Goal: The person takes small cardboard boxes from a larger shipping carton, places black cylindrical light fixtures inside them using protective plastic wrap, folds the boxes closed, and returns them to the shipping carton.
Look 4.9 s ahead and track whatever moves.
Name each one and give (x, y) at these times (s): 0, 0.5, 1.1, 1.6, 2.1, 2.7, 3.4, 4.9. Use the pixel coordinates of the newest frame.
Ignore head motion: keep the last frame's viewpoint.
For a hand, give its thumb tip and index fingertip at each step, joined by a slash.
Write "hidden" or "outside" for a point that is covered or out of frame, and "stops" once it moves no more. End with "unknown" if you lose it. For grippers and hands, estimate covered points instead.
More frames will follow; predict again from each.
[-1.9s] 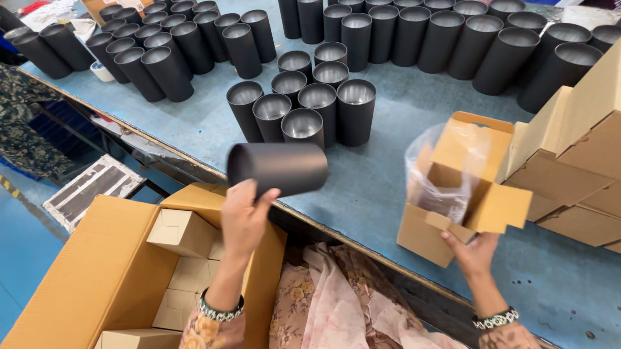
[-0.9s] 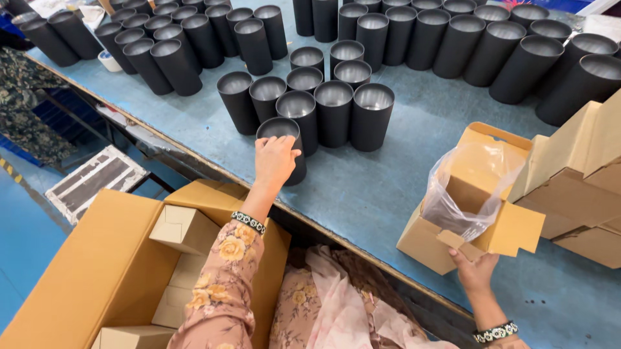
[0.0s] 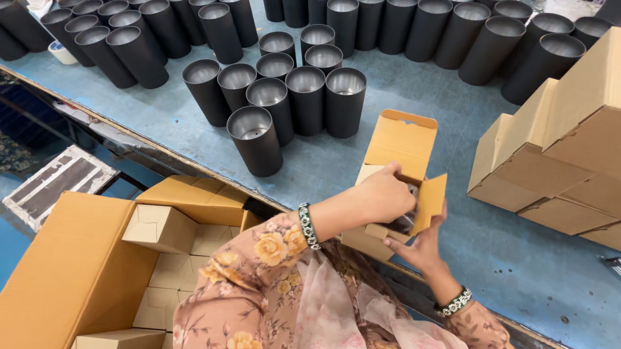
clear plastic bag: (406, 211) (383, 203) (386, 214) hidden hidden hidden hidden hidden
left hand: (397, 206)/(392, 208) (363, 148)/(370, 133) (385, 190)/(387, 163) (391, 211)/(388, 188) (387, 221)/(392, 211) (380, 224)/(388, 213) (375, 221)/(385, 215) (278, 260)/(278, 250)
right hand: (385, 238)/(428, 197) (387, 238)/(406, 198) (392, 236)/(405, 197) (391, 237)/(429, 215) (393, 239)/(408, 237) (393, 240)/(397, 228) (385, 230)/(380, 182) outside

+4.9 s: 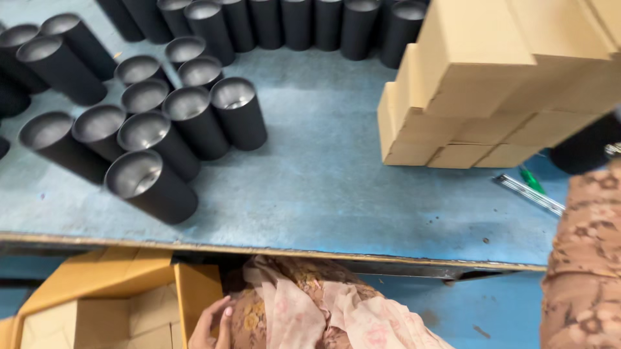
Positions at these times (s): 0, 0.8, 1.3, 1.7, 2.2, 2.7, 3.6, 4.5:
small cardboard box: hidden outside outside outside (249, 291) (237, 258) hidden (288, 302)
left hand: (227, 309)/(224, 299) outside outside outside (253, 306)/(225, 289) (244, 325)/(224, 308) (246, 322)/(230, 311) (262, 321)/(228, 292)
right hand: (530, 237)/(567, 223) (348, 231)/(353, 203) (345, 241)/(347, 209) (342, 241)/(346, 212) (270, 301)/(264, 245) (277, 276)/(272, 247) (252, 263)/(250, 240) (325, 259)/(314, 271)

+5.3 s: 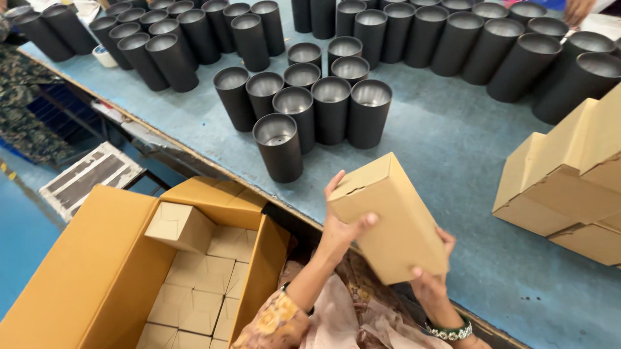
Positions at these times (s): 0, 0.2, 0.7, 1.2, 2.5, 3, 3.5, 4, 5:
small cardboard box: (390, 219) (398, 211) (406, 212) (407, 211) (404, 210) (409, 210) (414, 210) (408, 214) (395, 213)
black cylindrical light fixture: hidden hidden hidden hidden hidden hidden (409, 219) (403, 224) (395, 204)
left hand: (374, 223)/(341, 175) (398, 237)/(376, 182) (397, 236)/(389, 189) (400, 232)/(385, 195) (390, 256)/(380, 223) (404, 268)/(384, 243) (403, 265)/(383, 244) (388, 255)/(377, 237) (350, 191)/(357, 190)
right hand: (420, 267)/(433, 229) (426, 260)/(439, 221) (406, 244)/(415, 204) (413, 243)/(417, 205) (404, 238)/(417, 205) (406, 233)/(420, 194) (452, 147)/(460, 119) (433, 182)/(432, 179) (415, 215)/(412, 204)

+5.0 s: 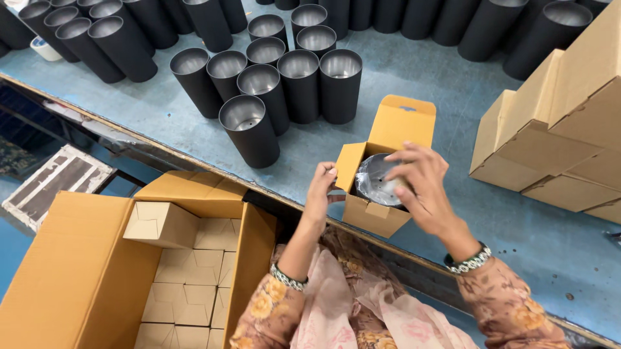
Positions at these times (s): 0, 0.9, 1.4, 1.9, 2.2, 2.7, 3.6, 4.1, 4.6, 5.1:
small cardboard box: (378, 189) (379, 190) (378, 194) (380, 197) (380, 196) (382, 197) (383, 198) (387, 185) (388, 187) (392, 182)
black cylindrical light fixture: (378, 180) (380, 180) (395, 187) (393, 181) (392, 182) (394, 187) (402, 190) (406, 183) (405, 186) (390, 175)
clear plastic bag: (375, 180) (379, 179) (393, 180) (392, 177) (389, 177) (390, 183) (398, 176) (395, 164) (397, 168) (377, 169)
left hand: (333, 170)/(340, 169) (329, 167)/(338, 166) (389, 182)/(392, 168) (397, 202)/(388, 192) (393, 202)/(378, 197) (381, 199)/(389, 192) (396, 188)/(398, 144) (425, 193)/(412, 182) (421, 179)/(398, 190) (388, 203)/(378, 202)
right hand: (398, 190)/(394, 179) (382, 244)/(417, 195) (404, 233)/(385, 191) (402, 209)/(399, 189) (404, 199)/(405, 184) (411, 203)/(411, 197) (414, 216)/(428, 179) (400, 225)/(421, 161) (384, 232)/(432, 166) (395, 229)/(413, 153)

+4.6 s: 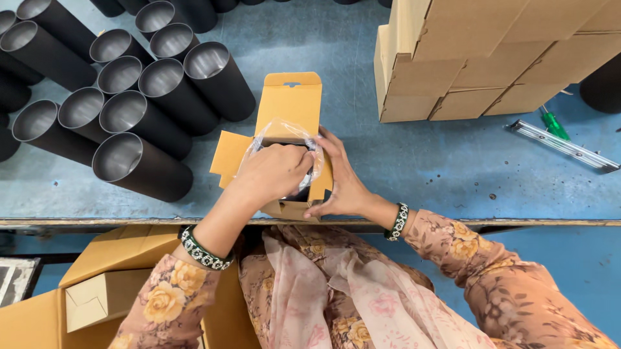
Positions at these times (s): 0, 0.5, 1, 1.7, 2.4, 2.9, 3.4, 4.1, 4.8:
small cardboard box: (287, 174) (282, 171) (264, 182) (324, 157) (321, 153) (303, 167) (289, 191) (287, 189) (301, 176)
black cylindrical light fixture: (289, 173) (267, 170) (247, 179) (64, 229) (116, 164) (96, 161) stops
clear plastic bag: (286, 153) (262, 166) (249, 179) (331, 123) (329, 121) (303, 136) (303, 193) (287, 192) hidden
left hand: (310, 156)/(299, 173) (286, 193)/(280, 195) (276, 204)/(271, 197) (95, 270)/(64, 263) (133, 157)/(119, 151) (262, 189)/(218, 101) (289, 196)/(289, 192) (240, 177)/(248, 153) (275, 177)/(279, 169)
right hand: (304, 217)/(316, 138) (308, 212)/(286, 136) (295, 223)/(263, 154) (335, 187)/(354, 121) (332, 183)/(351, 123) (319, 195)/(331, 131) (304, 222)/(317, 164) (314, 220)/(321, 171) (323, 195)/(308, 146)

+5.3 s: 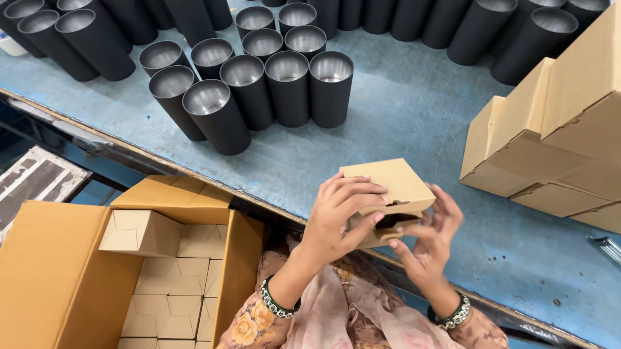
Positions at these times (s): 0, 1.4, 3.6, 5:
left hand: (379, 216)/(380, 204) (368, 232)/(369, 222) (266, 240)/(243, 223) (178, 218)/(141, 204)
right hand: (389, 242)/(399, 230) (377, 237)/(386, 232) unknown

